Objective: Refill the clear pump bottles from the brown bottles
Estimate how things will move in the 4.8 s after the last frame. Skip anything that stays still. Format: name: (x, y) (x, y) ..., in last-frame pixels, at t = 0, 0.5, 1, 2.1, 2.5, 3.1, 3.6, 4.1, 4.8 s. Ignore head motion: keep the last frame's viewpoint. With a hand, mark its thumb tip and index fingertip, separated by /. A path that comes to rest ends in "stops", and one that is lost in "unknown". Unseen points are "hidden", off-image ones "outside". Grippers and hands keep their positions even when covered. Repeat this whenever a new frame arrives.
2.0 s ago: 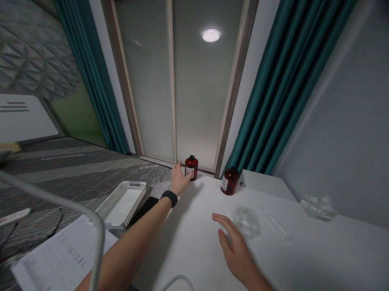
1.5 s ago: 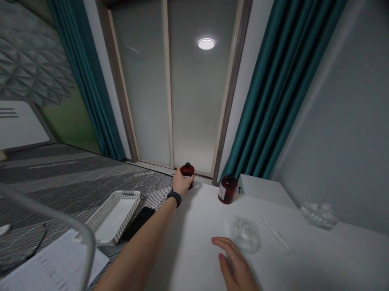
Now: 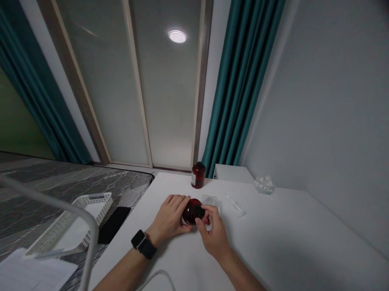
small black screw cap: (199, 213) (202, 218) (201, 216) (202, 214) (202, 215) (202, 215) (204, 214) (206, 212) (216, 209)
left hand: (189, 220)/(193, 199) (190, 226)/(197, 205) (192, 227)/(197, 204) (193, 228)/(198, 205) (195, 229)/(199, 206) (194, 229)/(199, 206) (195, 230)/(199, 206) (194, 229)/(196, 204) (191, 224)/(193, 201)
right hand: (200, 218)/(201, 207) (198, 219)/(197, 215) (200, 220)/(202, 203) (203, 220)/(203, 206) (203, 218)/(205, 204) (201, 220)/(203, 209) (206, 219)/(201, 208) (205, 216)/(202, 206) (214, 210)/(214, 206)

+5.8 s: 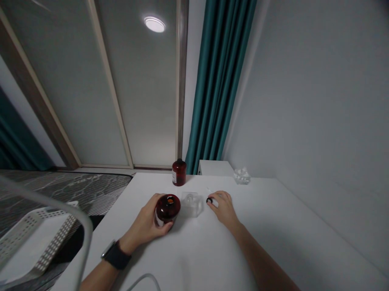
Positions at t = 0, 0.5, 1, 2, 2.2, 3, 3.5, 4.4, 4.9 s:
brown bottle with white label: (167, 210) (170, 215) (182, 224) (188, 228) (188, 228) (196, 229) (210, 217) (205, 216) (210, 219)
clear faceted pump bottle: (192, 204) (192, 204) (192, 204) (192, 204) (192, 204) (192, 204) (188, 205) (181, 211) (179, 217)
left hand: (168, 220)/(170, 198) (172, 226)/(174, 202) (184, 240)/(187, 212) (184, 234)/(180, 219) (181, 230)/(178, 221) (171, 208)/(174, 203) (190, 215)/(185, 188) (185, 221)/(182, 201) (185, 227)/(181, 200)
right hand: (208, 201)/(208, 198) (212, 202)/(206, 200) (185, 235)/(190, 214) (195, 230)/(194, 208) (183, 241)/(190, 210) (194, 235)/(200, 206) (208, 216)/(213, 196) (199, 219)/(209, 197) (205, 225)/(206, 199)

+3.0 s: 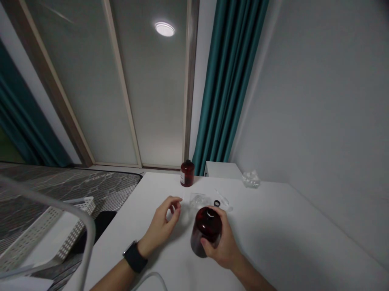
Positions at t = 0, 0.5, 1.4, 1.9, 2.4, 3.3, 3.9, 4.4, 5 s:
brown bottle with white label: (206, 231) (219, 221) (214, 219) (220, 222) (220, 221) (214, 224) (215, 228) stops
clear faceted pump bottle: (199, 203) (197, 206) (192, 213) (191, 218) (191, 220) (191, 223) (192, 226) stops
left hand: (181, 209)/(183, 204) (199, 217)/(193, 189) (194, 222)/(191, 202) (194, 229)/(190, 201) (194, 228)/(190, 204) (195, 238)/(192, 210) (195, 243)/(193, 212) stops
right hand: (203, 237)/(210, 209) (217, 219)/(222, 199) (208, 222)/(218, 200) (214, 228)/(216, 202) (215, 224)/(213, 202) (207, 234)/(203, 209) (209, 240)/(197, 216) (211, 242)/(196, 220) (211, 241)/(195, 219)

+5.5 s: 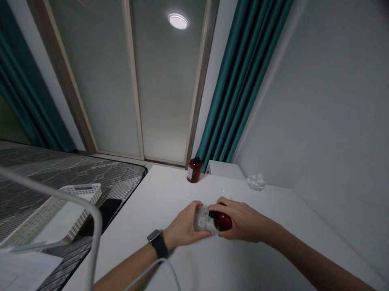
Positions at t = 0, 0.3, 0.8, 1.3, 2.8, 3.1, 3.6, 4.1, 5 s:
left hand: (207, 235)/(203, 207) (208, 235)/(204, 209) (207, 235)/(202, 212) stops

